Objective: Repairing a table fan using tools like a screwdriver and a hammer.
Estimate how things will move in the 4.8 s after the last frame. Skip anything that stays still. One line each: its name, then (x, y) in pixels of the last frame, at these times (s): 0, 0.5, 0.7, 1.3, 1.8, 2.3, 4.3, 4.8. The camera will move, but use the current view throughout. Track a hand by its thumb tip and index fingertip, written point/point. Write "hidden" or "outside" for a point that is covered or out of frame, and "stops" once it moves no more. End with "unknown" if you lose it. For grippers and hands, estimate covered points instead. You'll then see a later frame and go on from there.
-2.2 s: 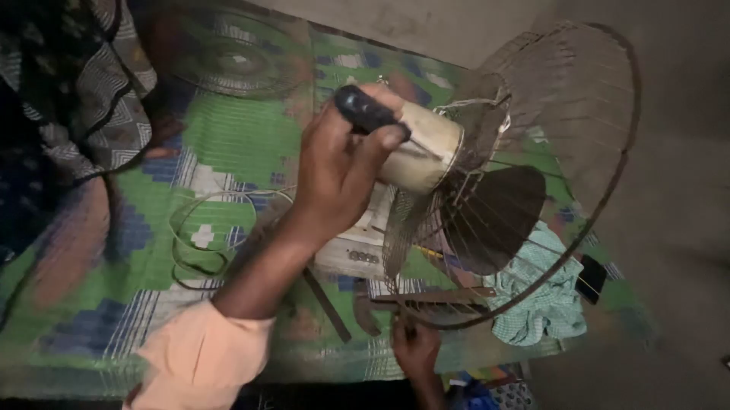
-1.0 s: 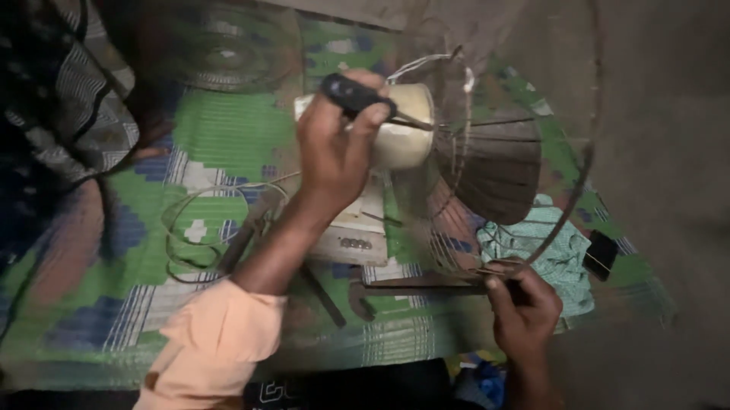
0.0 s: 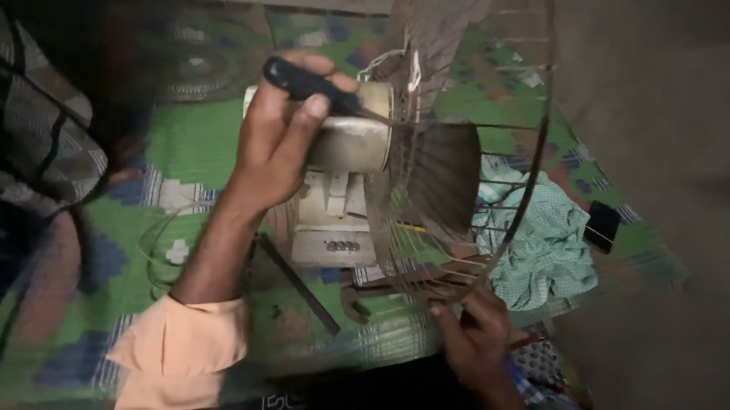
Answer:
cream table fan with wire guard: (388, 148) (395, 146) (395, 149) (397, 146) (395, 148) (381, 151) (416, 140) (400, 140)
black-handled screwdriver: (336, 99) (382, 102) (368, 98) (388, 64) (235, 139) (318, 284) (306, 296) (306, 296)
left hand: (321, 99)/(321, 63) (398, 119)/(395, 88) (378, 100)/(377, 76) (406, 85)/(398, 67) (234, 132)/(249, 127) (315, 294)/(318, 281) (365, 181)/(293, 132) (341, 182)/(260, 129)
right hand: (437, 302)/(434, 282) (456, 300)/(456, 283) (453, 301)/(452, 288) (447, 301)/(447, 283) (455, 285)/(452, 277) (455, 313)/(454, 303) unknown

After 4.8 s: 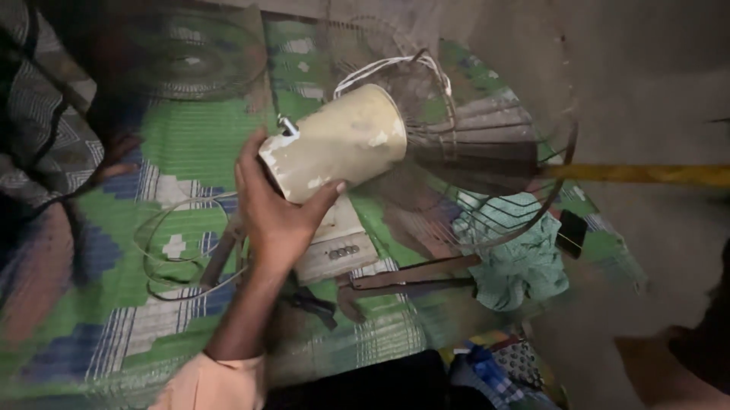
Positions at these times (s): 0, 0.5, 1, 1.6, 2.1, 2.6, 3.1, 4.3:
cream table fan with wire guard: (397, 146) (394, 148) (392, 150) (395, 157) (392, 156) (386, 132) (343, 209) (395, 152)
long yellow screwdriver with blue handle: hidden (501, 140) (452, 136) (464, 115) (484, 109) (436, 207) hidden hidden
left hand: (338, 186)/(260, 132) (342, 189)/(266, 132) (339, 190)/(265, 135) (328, 189)/(266, 119) (312, 183)/(269, 108) (306, 176)/(260, 101) (306, 178)/(264, 104) (259, 322)/(246, 301)

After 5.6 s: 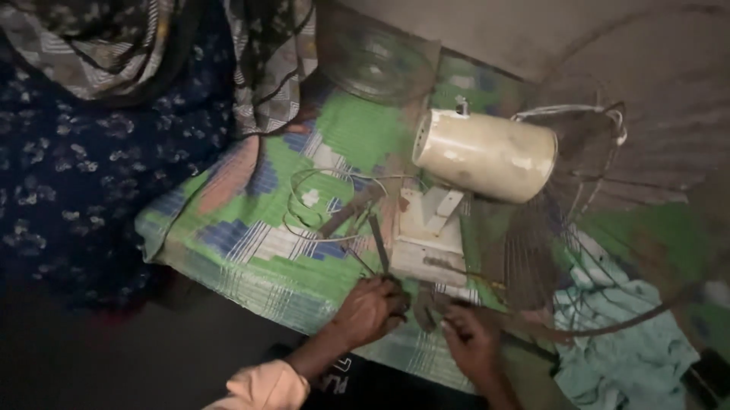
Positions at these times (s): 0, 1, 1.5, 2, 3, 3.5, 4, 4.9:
long dark metal chisel: (381, 251) (390, 263) (414, 164) (589, 80) (602, 97) (567, 95) (584, 96) (510, 98)
left hand: (399, 322)/(405, 304) (362, 287)/(362, 275) (450, 221)/(445, 209) (611, 99)/(582, 80) (610, 149)/(585, 127) (602, 136)/(589, 110) (625, 143)/(613, 117) (577, 134)/(562, 127)
right hand: (446, 322)/(450, 310) (387, 306)/(384, 306) (496, 359)/(507, 334) outside outside outside outside (565, 397)/(571, 390)

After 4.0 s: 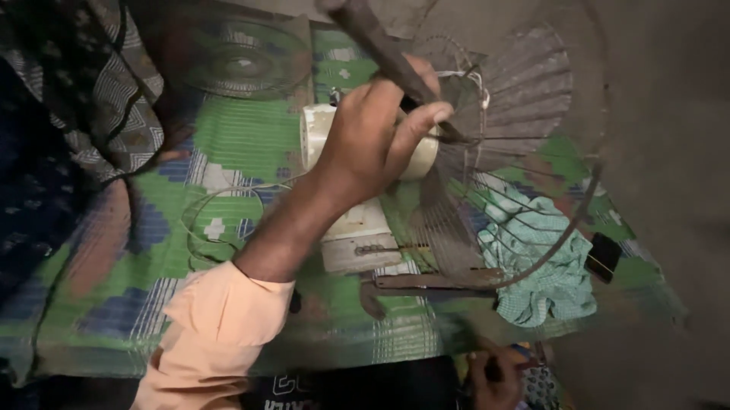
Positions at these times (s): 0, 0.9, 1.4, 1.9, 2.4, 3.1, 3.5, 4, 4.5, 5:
long dark metal chisel: (399, 71) (324, 87) (301, 92) (313, 109) (331, 131) (398, 194) (309, 104) (304, 135) (288, 130) (255, 115)
left hand: (444, 109)/(428, 86) (401, 111)/(388, 107) (379, 114)/(367, 111) (363, 116)/(355, 109) (414, 137)/(405, 130) (453, 171)/(443, 162) (366, 114)/(362, 100) (388, 139)/(375, 131) (407, 141)/(390, 132) (368, 120)/(352, 112)
right hand: (477, 356)/(480, 345) (489, 324)/(492, 316) (435, 293)/(437, 285) (433, 295)/(436, 288) (434, 296)/(438, 288) (430, 296)/(435, 287) (425, 295)/(430, 296) (427, 296)/(432, 301) (425, 293)/(430, 297) (429, 293)/(431, 294)

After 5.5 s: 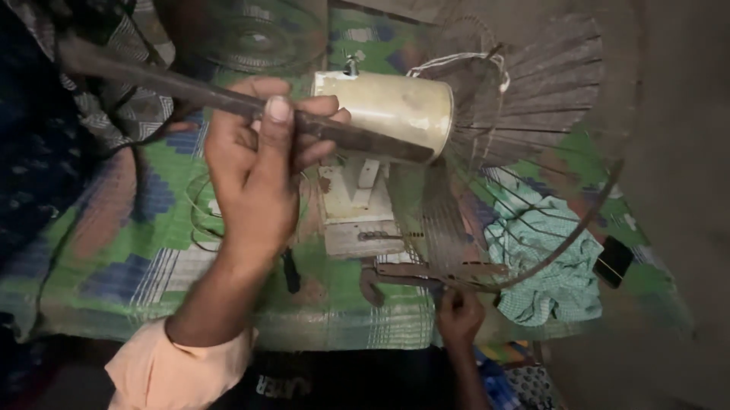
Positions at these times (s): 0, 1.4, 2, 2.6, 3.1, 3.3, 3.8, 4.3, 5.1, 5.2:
cream table fan with wire guard: (445, 146) (445, 146) (445, 146) (445, 146) (445, 146) (445, 146) (445, 146) (445, 146) (446, 204) (460, 201)
long dark metal chisel: (251, 108) (347, 224) (322, 242) (552, 57) (617, 67) (590, 101) (631, 108) (592, 77) (543, 115) (559, 112)
left hand: (287, 107)/(287, 93) (393, 200)/(397, 189) (376, 209)/(363, 182) (580, 85)/(594, 79) (614, 104)/(615, 73) (575, 142)/(573, 113) (621, 145)/(641, 92) (606, 113)/(587, 69) (582, 141)/(542, 116) (582, 138)/(556, 111)
right hand: (449, 291)/(450, 291) (450, 297)/(452, 298) (449, 298)/(452, 303) (446, 294)/(450, 287) (446, 295)/(450, 290) (445, 295)/(448, 289) (444, 294)/(448, 288) (445, 294)/(450, 287) (456, 287)/(464, 279) (459, 283)/(470, 273)

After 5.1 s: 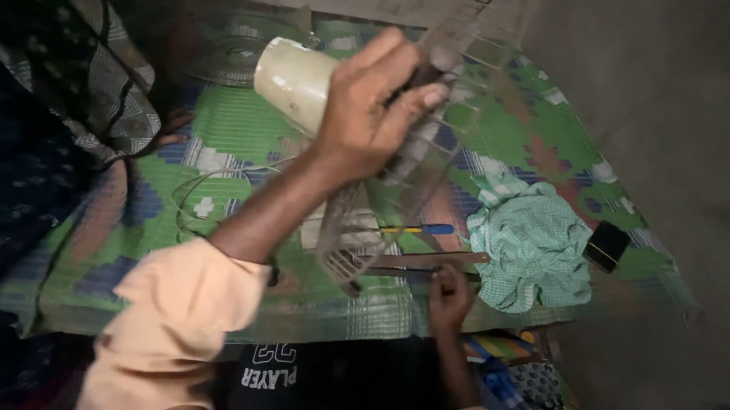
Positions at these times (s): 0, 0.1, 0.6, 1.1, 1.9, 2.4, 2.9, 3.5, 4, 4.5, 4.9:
cream table fan with wire guard: (371, 177) (379, 172) (351, 149) (396, 135) (400, 125) (408, 114) (411, 133) (378, 141) (377, 106) (406, 125) (410, 131)
long dark metal chisel: (422, 77) (435, 73) (434, 72) (466, 71) (455, 67) (431, 63) (457, 81) hidden hidden (477, 52) hidden
left hand: (449, 95)/(421, 78) (448, 92)/(433, 73) (420, 96)/(399, 31) (306, 114)/(298, 80) (340, 166)/(284, 104) (346, 165)/(293, 107) (336, 160)/(296, 108) (348, 172)/(293, 116) (350, 159)/(307, 112) (349, 162)/(301, 123) (352, 166)/(302, 128)
right hand: (434, 275)/(441, 267) (435, 270)/(444, 259) (522, 234)/(563, 200) outside (526, 56)/(498, 69) outside/(458, 60) (473, 32)/(496, 73) (372, 71)/(432, 91) (306, 121)/(405, 120) outside/(548, 15) (479, 17)/(465, 63)

